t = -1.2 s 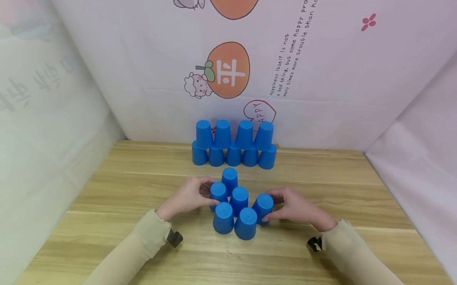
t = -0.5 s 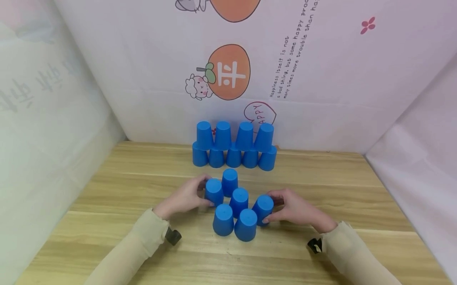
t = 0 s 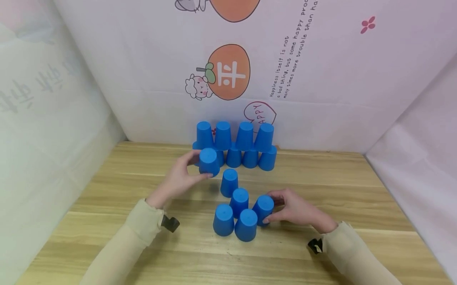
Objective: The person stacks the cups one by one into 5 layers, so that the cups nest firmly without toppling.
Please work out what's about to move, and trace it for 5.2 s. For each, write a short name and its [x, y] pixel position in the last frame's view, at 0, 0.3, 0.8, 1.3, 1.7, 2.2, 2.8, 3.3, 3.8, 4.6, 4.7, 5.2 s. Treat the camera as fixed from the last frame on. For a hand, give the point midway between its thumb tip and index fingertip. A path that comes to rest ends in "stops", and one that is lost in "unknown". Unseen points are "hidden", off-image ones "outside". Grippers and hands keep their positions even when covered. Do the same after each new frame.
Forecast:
blue plastic cup: [209, 162] [205, 139] [211, 113] stops
blue plastic cup: [263, 210] [263, 210] [263, 210] [263, 210] [263, 210] [263, 210] [266, 207] [277, 158] [276, 116] [259, 113] stops
left hand: [214, 164] [211, 141] [213, 113] [216, 114] [209, 107] [217, 144] [234, 176] stops
right hand: [266, 212] [266, 212] [267, 212] [266, 212] [266, 212] [266, 212] [269, 208] [281, 157] [279, 114] [262, 112] stops

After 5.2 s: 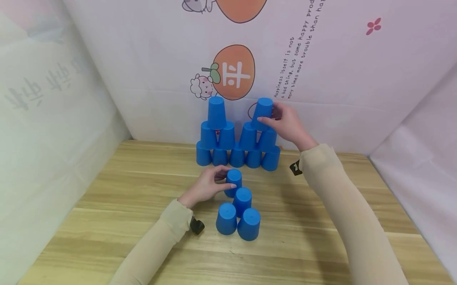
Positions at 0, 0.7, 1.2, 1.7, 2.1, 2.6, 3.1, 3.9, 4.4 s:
blue plastic cup: [234, 183] [234, 183] [234, 183] [232, 182] [232, 163] [233, 98] [238, 93] [240, 113] [241, 113]
left hand: [239, 178] [239, 178] [239, 178] [238, 177] [238, 153] [238, 89] [242, 82] [247, 103] [247, 101]
right hand: [267, 111] [282, 122] [258, 181] [246, 196] stops

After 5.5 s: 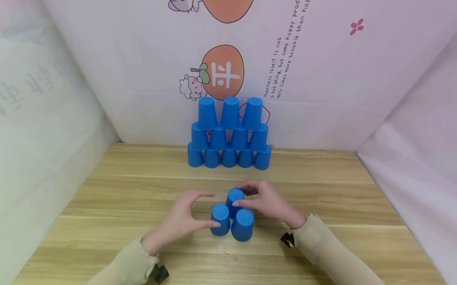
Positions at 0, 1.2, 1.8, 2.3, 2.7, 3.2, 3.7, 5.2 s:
blue plastic cup: [235, 202] [240, 192] [249, 120] [251, 81] [247, 86] stops
left hand: [223, 208] [227, 218] [227, 218] [227, 218] [227, 218] [227, 219] [226, 218] [227, 224]
right hand: [238, 196] [245, 183] [258, 108] [259, 64] [254, 69] [267, 75] [263, 131] [246, 229]

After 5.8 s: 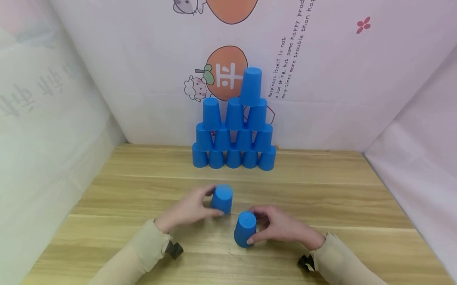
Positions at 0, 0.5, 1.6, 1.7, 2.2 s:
blue plastic cup: [222, 199] [206, 98] [222, 86] stops
blue plastic cup: [246, 229] [246, 230] [246, 231] [245, 228] [257, 123]
left hand: [228, 198] [213, 100] [225, 88] stops
right hand: [250, 230] [251, 231] [250, 230] [249, 225] [262, 120]

